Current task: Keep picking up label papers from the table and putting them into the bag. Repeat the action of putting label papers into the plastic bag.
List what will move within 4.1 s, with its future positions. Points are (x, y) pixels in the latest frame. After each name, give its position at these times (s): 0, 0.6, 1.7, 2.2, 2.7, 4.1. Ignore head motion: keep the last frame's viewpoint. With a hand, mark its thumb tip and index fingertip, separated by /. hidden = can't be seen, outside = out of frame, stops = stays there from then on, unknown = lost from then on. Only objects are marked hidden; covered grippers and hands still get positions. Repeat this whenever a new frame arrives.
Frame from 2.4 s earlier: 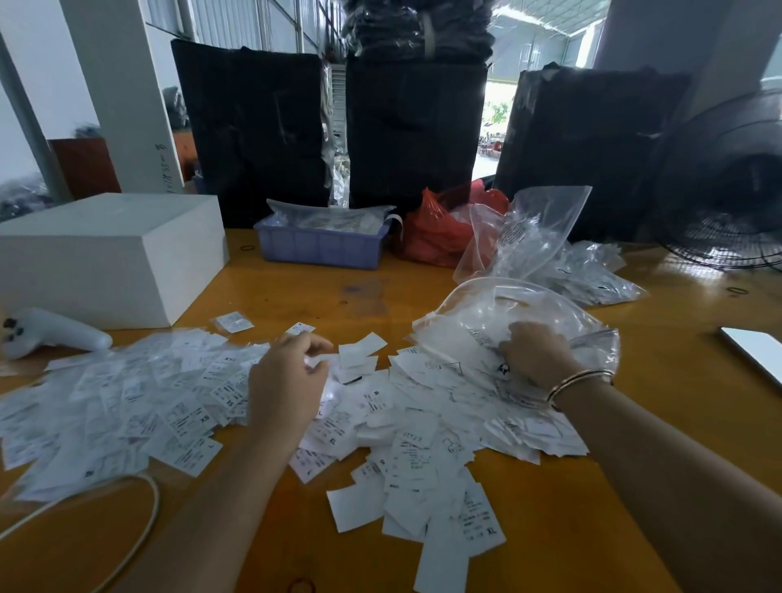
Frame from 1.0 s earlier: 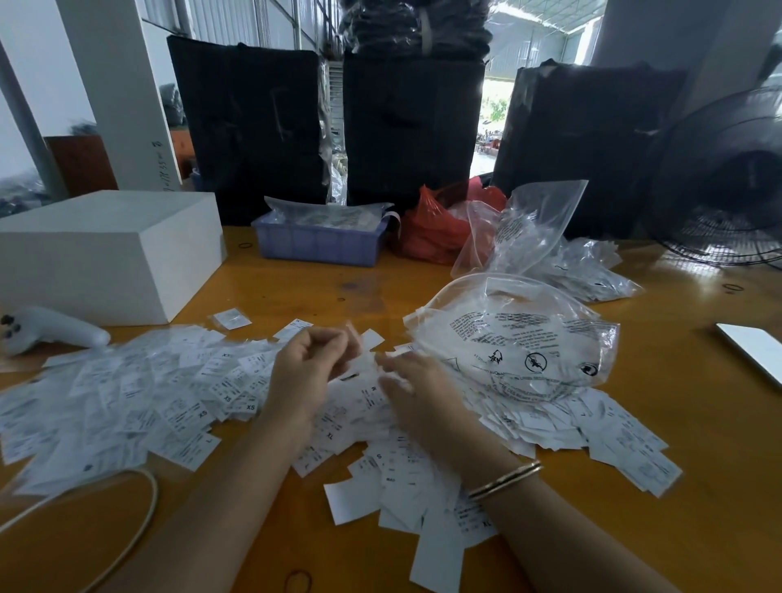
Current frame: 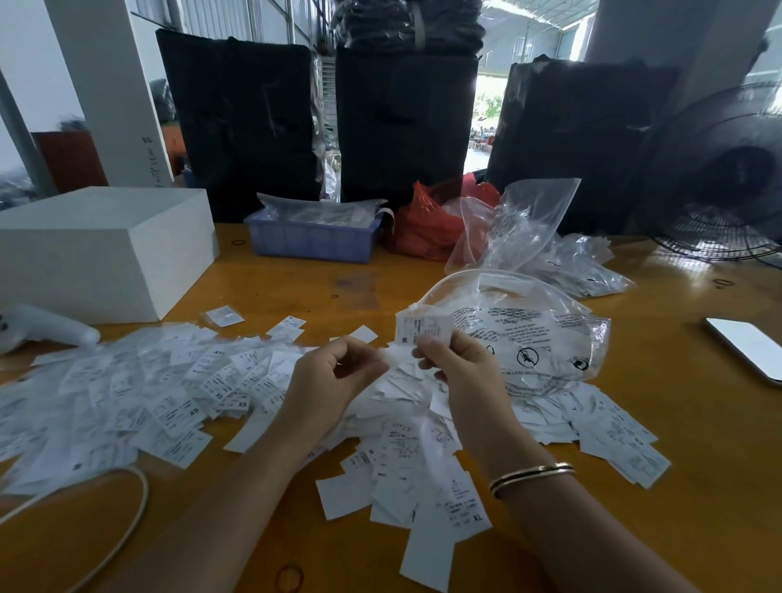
small clear plastic pouch: (389, 364) (387, 365) (389, 370) (383, 381) hidden hidden
white printed label: (422, 328) (414, 343) (408, 368) (386, 382) hidden hidden
left hand: (388, 362)/(381, 357) (386, 362)/(383, 354) (382, 364)/(388, 359) (386, 364)/(386, 355) (355, 343)/(359, 335) (355, 342)/(360, 341)
right hand: (418, 336)/(413, 336) (409, 344)/(406, 356) (406, 369)/(411, 385) (393, 373)/(390, 369) (440, 309)/(427, 305) (398, 358)/(395, 349)

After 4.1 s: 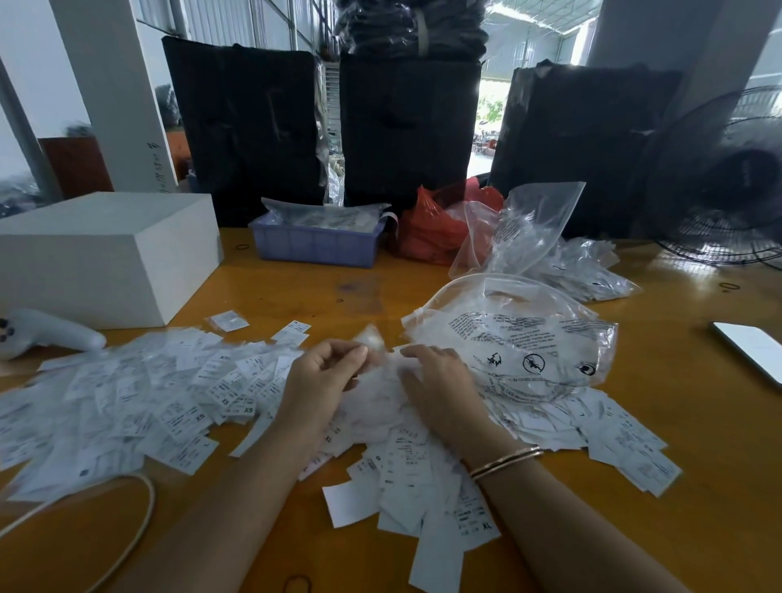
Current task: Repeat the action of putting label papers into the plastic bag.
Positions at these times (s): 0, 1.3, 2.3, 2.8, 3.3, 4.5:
small clear plastic pouch: (370, 347) (377, 362) (379, 372) (380, 369) (384, 372) hidden
white printed label: hidden hidden (412, 343) (412, 351) (402, 371) hidden
left hand: (361, 347)/(366, 346) (355, 347)/(352, 328) (371, 345)/(382, 347) (376, 348)/(384, 350) (378, 351)/(382, 358) (356, 350)/(359, 332)
right hand: (404, 364)/(401, 354) (401, 369)/(383, 369) (425, 349)/(415, 329) (425, 351)/(416, 347) (412, 361)/(400, 358) (434, 325)/(422, 322)

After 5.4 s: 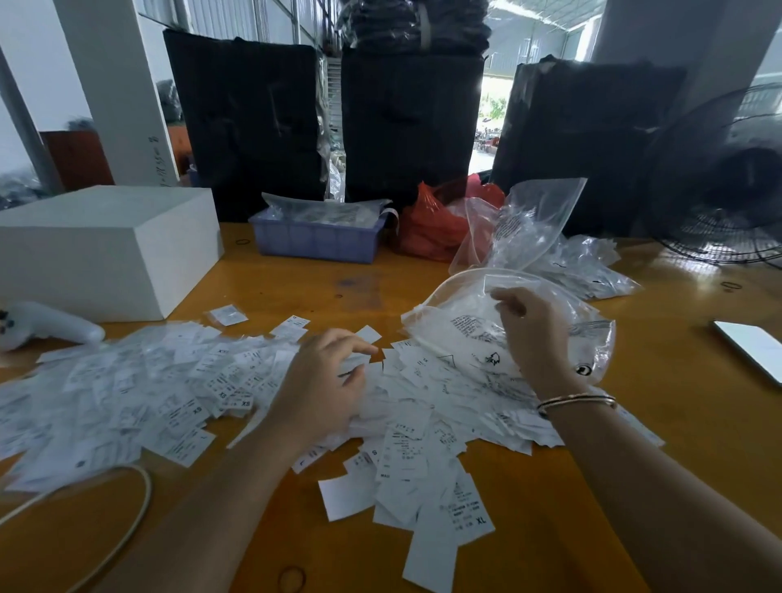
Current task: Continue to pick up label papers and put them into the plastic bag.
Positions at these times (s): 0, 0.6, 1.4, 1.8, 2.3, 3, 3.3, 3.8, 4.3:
small clear plastic pouch: (499, 287) (389, 353) (353, 347) (368, 359) (392, 358) (374, 343) (391, 364) stops
white printed label: hidden hidden hidden (438, 334) (411, 364) (419, 353) (433, 332) (425, 347) (422, 351)
left hand: (363, 361)/(376, 347) (393, 357)/(392, 339) (348, 345)/(353, 328) (367, 346)/(368, 339) (388, 370)/(386, 356) (362, 338)/(366, 337) (391, 364)/(388, 360) stops
right hand: (507, 303)/(494, 291) (396, 363)/(388, 339) (374, 392)/(372, 393) (431, 352)/(441, 321) (412, 350)/(409, 353) (428, 357)/(436, 333) (445, 337)/(447, 322) (441, 344)/(438, 334) (439, 345)/(435, 332)

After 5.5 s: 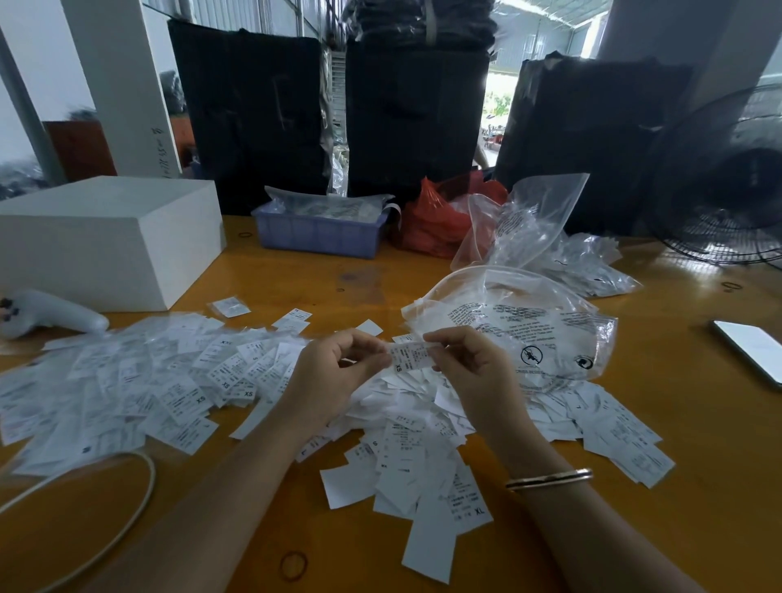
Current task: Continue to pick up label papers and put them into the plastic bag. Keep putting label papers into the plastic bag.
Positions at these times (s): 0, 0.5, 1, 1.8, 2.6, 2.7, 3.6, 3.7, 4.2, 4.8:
small clear plastic pouch: (393, 359) (395, 358) (397, 362) (394, 368) (383, 378) (374, 375) hidden hidden hidden hidden
white printed label: (413, 355) (431, 336) (440, 328) (410, 367) (383, 381) (373, 380) hidden hidden hidden hidden
small clear plastic pouch: hidden hidden hidden hidden hidden hidden hidden (497, 282) (396, 341) (368, 331)
left hand: (391, 356)/(387, 349) (390, 349)/(393, 347) (390, 351)/(400, 349) (389, 355)/(393, 352) (388, 357)/(397, 343) (375, 353)/(387, 335) (352, 348)/(364, 339) (368, 348)/(380, 337) (385, 356)/(389, 356) (356, 342)/(360, 336)
right hand: (430, 348)/(426, 338) (446, 333)/(445, 320) (453, 330)/(452, 314) (429, 356)/(416, 345) (403, 369)/(395, 364) (411, 361)/(402, 352) (516, 317)/(499, 303) (497, 302)/(487, 285) (407, 346)/(404, 322) (430, 371)/(414, 364)

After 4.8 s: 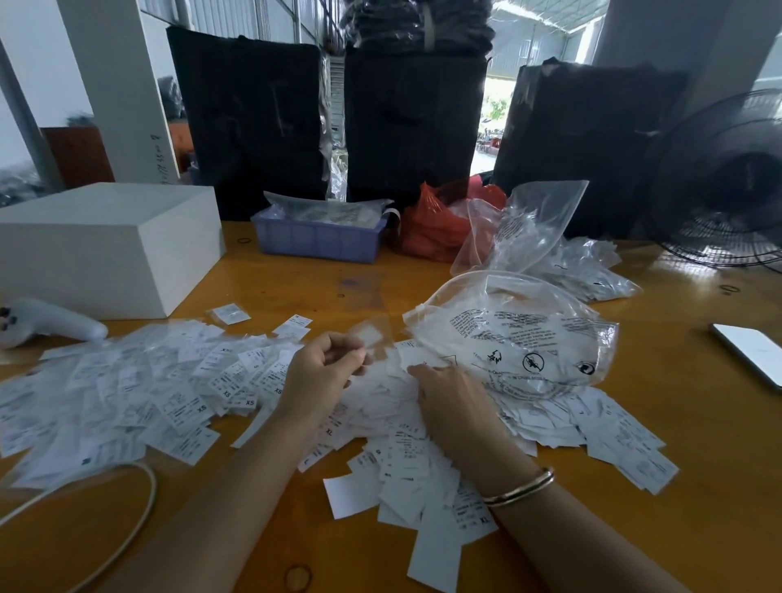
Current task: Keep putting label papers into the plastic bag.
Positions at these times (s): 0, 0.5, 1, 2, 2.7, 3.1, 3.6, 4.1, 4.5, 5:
large clear printed plastic bag: (514, 335) (520, 327) (527, 325) stops
small clear plastic pouch: (370, 337) (377, 339) (386, 349) (395, 361) (423, 384) (383, 363) (351, 358) (388, 351) stops
left hand: (358, 349)/(362, 343) (359, 352)/(367, 345) (366, 358)/(376, 354) (380, 361)/(388, 360) (414, 379)/(422, 377) (367, 365)/(375, 363) (339, 347)/(347, 348) (373, 349)/(382, 352) (372, 351)/(379, 339) (374, 350)/(379, 341)
right hand: (432, 377)/(416, 371) (448, 361)/(450, 339) (435, 381)/(464, 352) (421, 362)/(415, 337) (460, 375)/(451, 343) (446, 370)/(437, 361) (434, 382)/(429, 365) (448, 358)/(432, 348) (427, 384)/(421, 352) (442, 359)/(434, 359)

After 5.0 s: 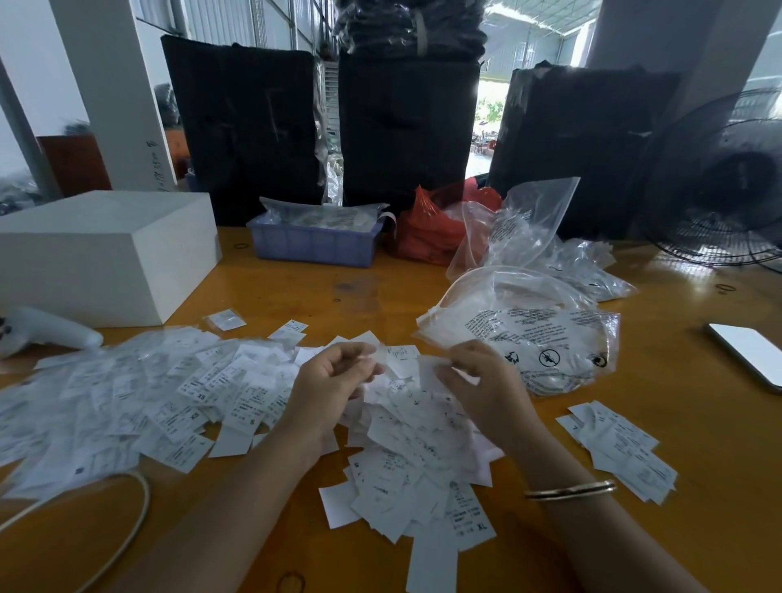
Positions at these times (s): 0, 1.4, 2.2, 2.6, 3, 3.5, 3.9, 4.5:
small clear plastic pouch: (387, 356) (391, 364) (391, 367) (396, 378) (399, 361) (400, 361) (391, 361) (399, 361)
long white XL label: (437, 373) (431, 366) (425, 375) (419, 382) (447, 337) (445, 334) (419, 359) (442, 334)
left hand: (368, 354)/(373, 346) (397, 372)/(400, 368) (398, 370)/(396, 364) (401, 369)/(404, 365) (387, 358)/(396, 358) (392, 362)/(398, 356) (392, 360)/(389, 357) (385, 351)/(402, 358)
right hand: (437, 363)/(429, 363) (438, 358)/(425, 346) (428, 366)/(415, 353) (417, 375)/(410, 337) (462, 336)/(457, 334) (460, 335)/(455, 332) (434, 354)/(429, 352) (462, 330)/(454, 328)

